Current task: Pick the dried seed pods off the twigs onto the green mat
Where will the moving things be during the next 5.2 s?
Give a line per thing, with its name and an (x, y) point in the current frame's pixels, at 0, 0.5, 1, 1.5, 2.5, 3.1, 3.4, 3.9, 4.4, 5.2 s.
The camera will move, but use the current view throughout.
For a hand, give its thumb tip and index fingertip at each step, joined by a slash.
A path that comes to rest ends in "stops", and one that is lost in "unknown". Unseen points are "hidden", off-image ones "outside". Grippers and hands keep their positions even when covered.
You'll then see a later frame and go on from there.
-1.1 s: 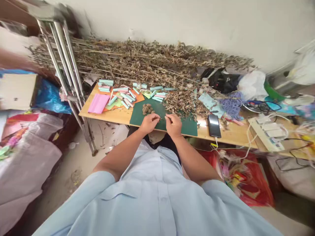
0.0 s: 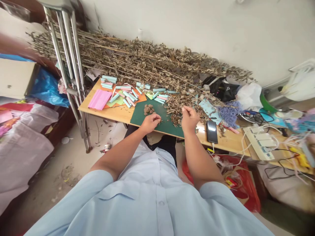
small dried twig with seed pods: (184, 109) (162, 115) (164, 114) (175, 116) (161, 118) stops
right hand: (184, 109)/(184, 107) (167, 114)/(166, 113) (170, 115)/(169, 114) (179, 113)/(179, 112) (164, 118)/(163, 119) (164, 118)/(164, 115) (163, 118)/(164, 114) (163, 117)/(164, 114) (164, 116)/(167, 114) (165, 115)/(168, 113)

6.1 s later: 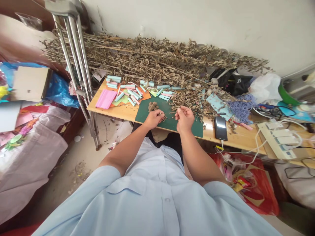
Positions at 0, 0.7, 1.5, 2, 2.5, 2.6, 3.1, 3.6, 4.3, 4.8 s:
small dried twig with seed pods: (175, 112) (174, 113) (165, 122) (166, 117) (165, 116) (165, 116) (166, 116) stops
right hand: (179, 108)/(182, 108) (176, 110)/(178, 109) (166, 125)/(166, 125) (165, 119)/(164, 114) (166, 116)/(164, 117) (167, 116)/(165, 116) (169, 115)/(167, 114) (167, 112)/(168, 108) (171, 111)/(171, 107) (173, 111)/(174, 107)

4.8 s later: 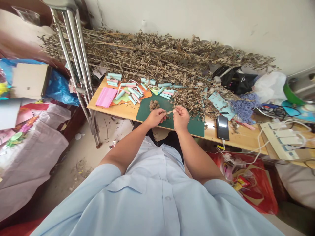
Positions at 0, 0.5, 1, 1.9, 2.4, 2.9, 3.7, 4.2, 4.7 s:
small dried twig with seed pods: (169, 113) (169, 114) (168, 114) (169, 113) (168, 115) (167, 116) (168, 121) (166, 114) (168, 116)

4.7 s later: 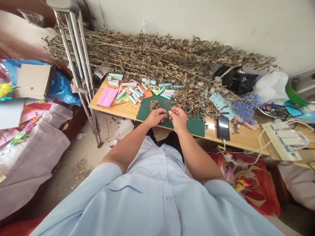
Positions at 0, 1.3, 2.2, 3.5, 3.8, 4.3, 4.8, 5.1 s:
small dried twig with seed pods: (168, 115) (167, 125) (168, 114) hidden hidden hidden hidden hidden
left hand: (168, 115)/(168, 115) (166, 110)/(166, 113) (165, 106)/(167, 113) (166, 108)/(168, 110) (169, 109)/(172, 110) (166, 112)/(169, 111) stops
right hand: (170, 111)/(171, 109) (167, 127)/(167, 125) (170, 115)/(169, 115) (167, 137)/(164, 137) (166, 138)/(164, 137) (176, 123)/(174, 117) (173, 119)/(170, 113) (184, 114)/(182, 112)

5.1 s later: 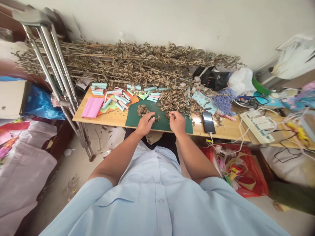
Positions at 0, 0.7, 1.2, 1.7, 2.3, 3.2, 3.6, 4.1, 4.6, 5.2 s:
small dried twig with seed pods: hidden (173, 114) (179, 110) (157, 116) stops
right hand: (171, 115)/(169, 113) (174, 112)/(173, 111) (181, 109)/(179, 106) (158, 116)/(162, 112) (158, 116)/(159, 111) (158, 114)/(159, 109) (158, 113)/(160, 110) (157, 116)/(160, 111) (157, 117)/(160, 111) (159, 118)/(161, 114)

